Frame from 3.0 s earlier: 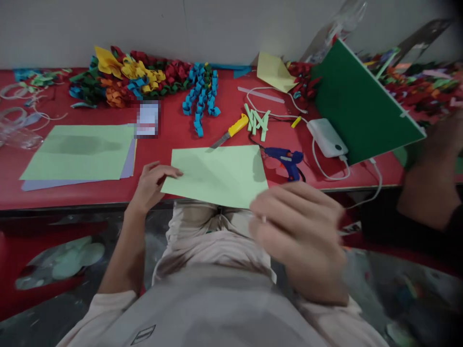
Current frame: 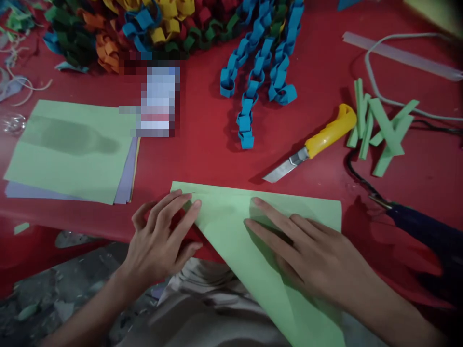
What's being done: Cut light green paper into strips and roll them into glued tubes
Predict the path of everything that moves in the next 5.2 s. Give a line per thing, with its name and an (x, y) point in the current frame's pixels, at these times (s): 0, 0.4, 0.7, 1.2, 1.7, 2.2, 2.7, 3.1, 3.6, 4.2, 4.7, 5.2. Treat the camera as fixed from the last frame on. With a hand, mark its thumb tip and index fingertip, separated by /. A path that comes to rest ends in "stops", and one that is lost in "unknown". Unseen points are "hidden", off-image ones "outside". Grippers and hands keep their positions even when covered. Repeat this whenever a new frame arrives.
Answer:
light green paper sheet: (264, 246) (270, 237) (267, 239) (267, 236) (266, 235) (266, 237) (266, 237) (266, 237) (269, 240) (274, 255) (274, 257) (247, 248)
left hand: (199, 236)/(200, 204) (193, 232)/(199, 205) (195, 233)/(202, 203) (196, 234)/(203, 202) (198, 232)/(205, 200) (197, 232)/(205, 200) (197, 232)/(205, 199) (198, 232)/(206, 200) (187, 228)/(193, 190) (188, 236)/(192, 206) (186, 244)/(198, 210) (166, 259)/(174, 225)
right hand: (283, 240)/(251, 221) (294, 238)/(261, 219) (291, 240)/(260, 220) (297, 242)/(264, 220) unknown

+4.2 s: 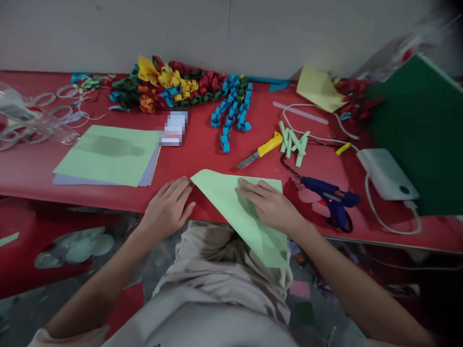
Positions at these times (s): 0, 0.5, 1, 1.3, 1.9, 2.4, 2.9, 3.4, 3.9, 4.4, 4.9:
light green paper sheet: (245, 209) (243, 208) (227, 202) (227, 202) (227, 204) (216, 194) (213, 190) (211, 190) (221, 184) (215, 179) (207, 183)
yellow utility knife: (262, 150) (262, 150) (262, 150) (262, 150) (262, 150) (262, 150) (262, 150) (262, 150) (262, 151) (264, 148) (284, 154)
left hand: (191, 200)/(194, 182) (189, 205)/(198, 184) (175, 218)/(182, 195) (176, 220)/(180, 199) (181, 218)/(179, 199) (182, 221)/(172, 194) (187, 222)/(172, 197) (185, 223)/(174, 198) (213, 209)/(219, 189) (215, 209)/(219, 186) (216, 218)/(219, 193)
right hand: (256, 199)/(236, 192) (262, 201)/(237, 191) (169, 220)/(173, 198) (174, 216)/(178, 195) (209, 231)/(199, 213) (203, 230)/(196, 211) (228, 236)/(216, 217) (253, 241)/(242, 225) (271, 159)/(261, 147) (266, 144)/(260, 148) (295, 170)/(275, 139)

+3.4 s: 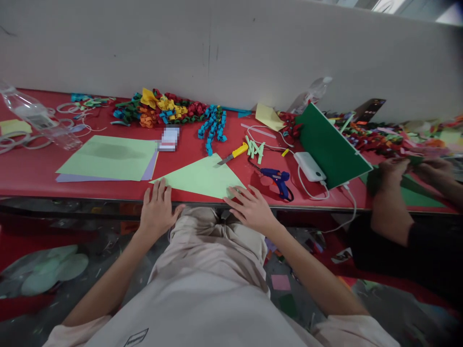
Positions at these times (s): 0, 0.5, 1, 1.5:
yellow utility knife: (234, 154) (235, 154) (237, 152) (246, 150)
left hand: (183, 203)/(174, 186) (204, 191)/(207, 178) (205, 192)/(208, 176) (206, 198)/(207, 181)
right hand: (233, 211)/(225, 200) (241, 157)/(235, 150) (238, 148)/(234, 152) (252, 157)/(239, 140)

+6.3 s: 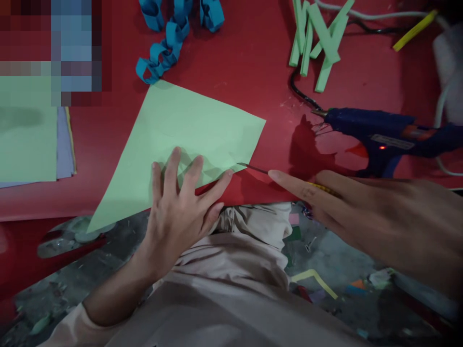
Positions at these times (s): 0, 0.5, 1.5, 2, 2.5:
light green paper sheet: (177, 145) (176, 150) (178, 157) (179, 147) (175, 139)
yellow utility knife: hidden hidden (388, 186) (234, 177) (191, 165)
left hand: (219, 202)/(231, 171) (208, 204)/(228, 177) (117, 169)/(152, 150) (143, 174)/(155, 134) (142, 173)/(147, 129)

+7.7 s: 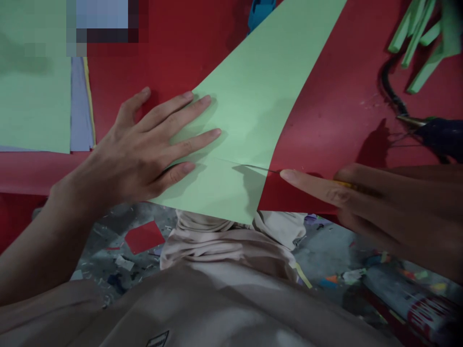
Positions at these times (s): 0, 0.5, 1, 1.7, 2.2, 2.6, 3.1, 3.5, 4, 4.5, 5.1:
light green paper sheet: (242, 120) (239, 120) (242, 123) (232, 104) stops
light green paper strip: hidden hidden hidden (161, 257) (231, 292) outside hidden hidden outside hidden outside
yellow utility knife: hidden hidden (358, 158) (253, 109) (268, 132) stops
left hand: (192, 164)/(219, 132) (197, 165)/(208, 130) (185, 160)/(210, 134) (131, 260)/(153, 240) unknown

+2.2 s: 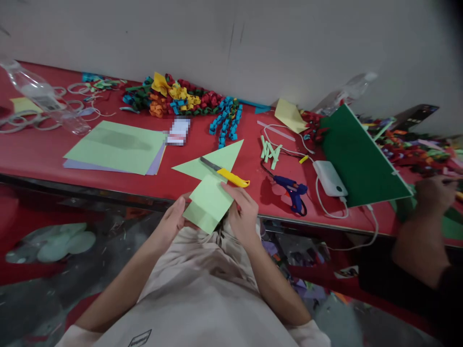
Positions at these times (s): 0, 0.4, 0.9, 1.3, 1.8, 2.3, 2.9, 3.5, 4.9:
light green paper strip: (208, 203) (213, 210) (228, 211) (234, 215) (224, 215) (219, 221) (213, 225) (211, 229) (215, 226)
left hand: (191, 198)/(199, 195) (210, 214)/(207, 196) (214, 214)/(210, 213) (217, 215)/(214, 215) (178, 193)/(182, 193) (197, 209)/(200, 205) (188, 208)/(189, 206) (183, 215)/(187, 218) (192, 210)/(195, 202)
right hand: (230, 198)/(216, 190) (227, 209)/(223, 193) (233, 208)/(233, 204) (236, 212)/(238, 207) (228, 214)/(235, 215) (225, 220)/(232, 222) (220, 220)/(232, 230) (218, 223)/(232, 234) (223, 220)/(230, 227)

